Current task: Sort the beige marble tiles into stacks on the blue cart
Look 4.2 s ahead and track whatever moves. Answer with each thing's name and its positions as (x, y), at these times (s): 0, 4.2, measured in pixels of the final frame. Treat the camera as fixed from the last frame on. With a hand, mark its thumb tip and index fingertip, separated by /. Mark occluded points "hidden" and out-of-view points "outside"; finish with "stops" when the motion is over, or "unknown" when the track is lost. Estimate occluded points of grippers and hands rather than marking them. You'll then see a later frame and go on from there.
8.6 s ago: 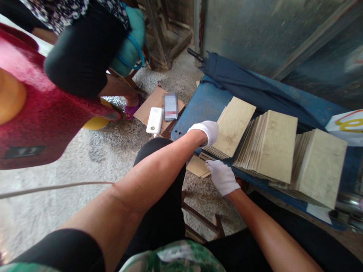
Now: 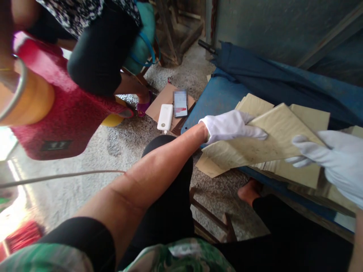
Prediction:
left hand: (265, 138)/(265, 136) (238, 128)/(228, 133)
right hand: (300, 146)/(294, 145) (245, 136)/(241, 138)

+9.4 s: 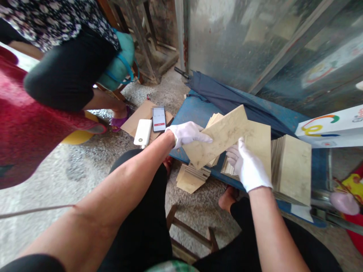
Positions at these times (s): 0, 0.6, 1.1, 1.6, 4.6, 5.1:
beige marble tile: (217, 137) (201, 163) (188, 184) (180, 184) (184, 181) (184, 181)
beige marble tile: hidden (203, 135) (203, 135) (203, 135) (226, 136) (220, 142)

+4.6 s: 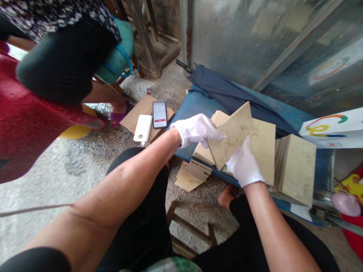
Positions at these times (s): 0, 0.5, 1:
beige marble tile: (231, 136) (225, 142) (217, 150)

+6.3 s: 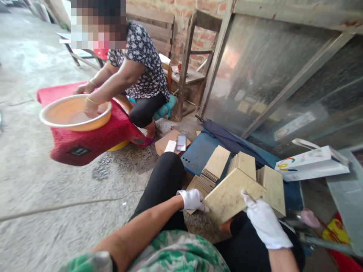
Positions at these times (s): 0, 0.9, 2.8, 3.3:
beige marble tile: (233, 196) (213, 205) hidden hidden
left hand: (210, 213)/(197, 208) (205, 206)/(205, 192) unknown
right hand: (242, 196)/(239, 192) (217, 206)/(219, 207) (213, 206)/(213, 208) (213, 206)/(211, 211)

